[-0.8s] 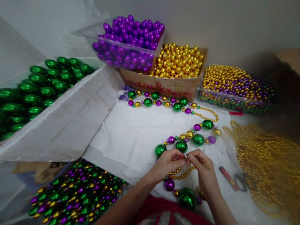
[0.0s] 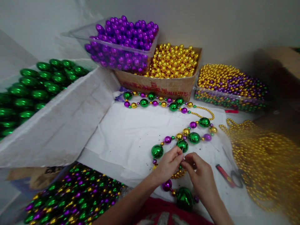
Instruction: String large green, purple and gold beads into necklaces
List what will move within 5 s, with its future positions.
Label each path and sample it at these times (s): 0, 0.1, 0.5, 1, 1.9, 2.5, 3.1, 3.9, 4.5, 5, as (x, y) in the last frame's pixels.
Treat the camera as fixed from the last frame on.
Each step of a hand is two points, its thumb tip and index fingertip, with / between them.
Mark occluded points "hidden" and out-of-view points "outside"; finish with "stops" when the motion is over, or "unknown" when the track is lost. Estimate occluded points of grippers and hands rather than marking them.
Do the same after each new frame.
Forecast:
large green, purple and gold bead necklace: (182, 146) (182, 146) (182, 146) (183, 144) (186, 143) (186, 142) (185, 141) (188, 140) stops
left hand: (185, 156)/(182, 159) (185, 156)/(183, 160) (186, 155)/(183, 160) (189, 151)/(185, 155) (190, 165)/(193, 162) (189, 152)/(185, 154) (191, 150)/(187, 152) (198, 149)/(194, 151) (201, 156)/(196, 157) (199, 160)/(199, 158)
right hand: (183, 163)/(182, 162) (184, 163)/(184, 165) (186, 166)/(182, 170) (188, 164)/(183, 163) (194, 161)/(192, 166) (206, 162)/(206, 161) (192, 158)/(191, 161) (202, 156)/(200, 158) (202, 157)/(203, 156) (203, 159)/(203, 166)

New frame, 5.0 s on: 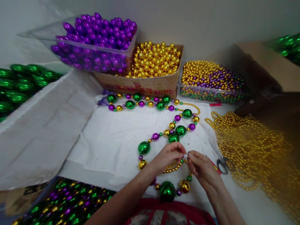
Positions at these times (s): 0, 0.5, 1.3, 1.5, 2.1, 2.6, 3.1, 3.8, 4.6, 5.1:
large green, purple and gold bead necklace: (174, 139) (174, 138) (175, 139) (175, 139) (175, 141) (174, 138) (175, 141) (174, 134) (174, 132) (174, 141)
left hand: (184, 156)/(184, 154) (186, 150)/(183, 154) (188, 161)/(188, 154) (192, 162)/(188, 154) (191, 160)/(192, 147) (188, 154)/(184, 160) (189, 153)/(183, 155) (181, 149)/(180, 153) (183, 145)/(182, 147) (155, 140)/(156, 146)
right hand: (188, 154)/(189, 161) (188, 155)/(188, 155) (192, 160)/(192, 162) (192, 158)/(192, 161) (191, 157)/(190, 158) (187, 155)/(187, 158) (193, 158)/(193, 163) (181, 156)/(182, 160) (186, 148)/(183, 151) (202, 158)/(201, 161)

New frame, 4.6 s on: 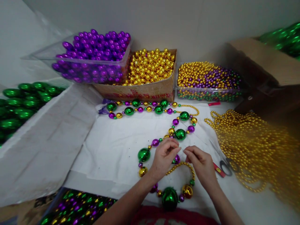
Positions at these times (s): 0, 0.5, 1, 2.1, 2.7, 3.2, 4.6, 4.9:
large green, purple and gold bead necklace: (172, 136) (172, 145) (172, 145) (173, 142) (172, 141) stops
left hand: (181, 149)/(180, 151) (153, 146)/(154, 151) (163, 149)/(158, 156) (167, 151)/(163, 157) (184, 155)/(181, 154) (184, 162)/(182, 163) (178, 154)/(181, 155) (178, 148)/(181, 150)
right hand: (185, 151)/(182, 155) (201, 161)/(201, 164) (192, 157)/(198, 166) (198, 159)/(203, 169) (188, 158)/(189, 167) (183, 148)/(185, 156) (180, 157)/(182, 159) (178, 155)/(180, 159)

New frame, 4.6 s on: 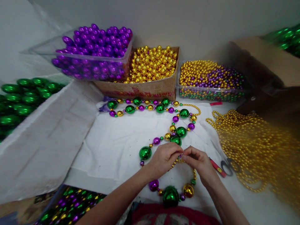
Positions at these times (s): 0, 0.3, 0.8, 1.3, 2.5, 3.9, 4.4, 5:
left hand: (181, 154)/(184, 155) (180, 148)/(183, 150) (183, 150)/(182, 148) (180, 153)/(181, 151) (183, 159)/(183, 155) (172, 158)/(171, 162) (171, 161)/(168, 165) (173, 161)/(169, 165)
right hand: (182, 157)/(184, 158) (181, 155)/(182, 159) (180, 153)/(179, 153) (184, 155)/(184, 159) (182, 161)/(181, 165) (205, 177)/(208, 184) (198, 163)/(202, 171) (199, 164)/(204, 174)

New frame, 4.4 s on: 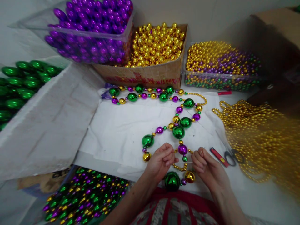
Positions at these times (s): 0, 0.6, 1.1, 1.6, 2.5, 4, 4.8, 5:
large green, purple and gold bead necklace: (179, 132) (178, 132) (178, 133) (178, 134) (180, 133) (211, 161) stops
black-handled scissors: (229, 154) (229, 154) (229, 154) (229, 154) hidden outside outside outside
left hand: (173, 148)/(170, 152) (175, 148)/(171, 152) (175, 147)/(170, 152) (175, 143)/(172, 149) (206, 161)/(213, 163) (286, 218)/(266, 211) (279, 212)/(258, 204) (274, 208)/(257, 201)
right hand: (201, 152)/(204, 159) (201, 152)/(205, 162) (203, 151)/(206, 163) (204, 151)/(206, 161) (215, 160)/(209, 167) outside outside outside

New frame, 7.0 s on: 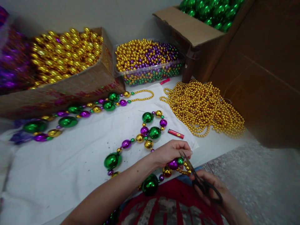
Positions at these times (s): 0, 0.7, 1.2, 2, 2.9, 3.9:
large green, purple and gold bead necklace: (150, 149) (150, 151) (143, 147) (156, 148) (153, 154) (158, 149)
black-handled scissors: (197, 178) (207, 162) (192, 138) (185, 131) (193, 141) (193, 141)
red lighter: (176, 134) (176, 134) (176, 134) (176, 134) (193, 162) (195, 173)
left hand: (194, 155)/(189, 156) (185, 159)/(182, 163) (178, 142)/(176, 147) (200, 173)/(200, 173) (176, 177)/(183, 173) (180, 158)/(180, 160)
right hand: (210, 193)/(190, 181) (206, 169)/(203, 158) (196, 141)/(193, 136) (183, 132)/(181, 131) (186, 165)/(187, 169) (198, 167)/(189, 170)

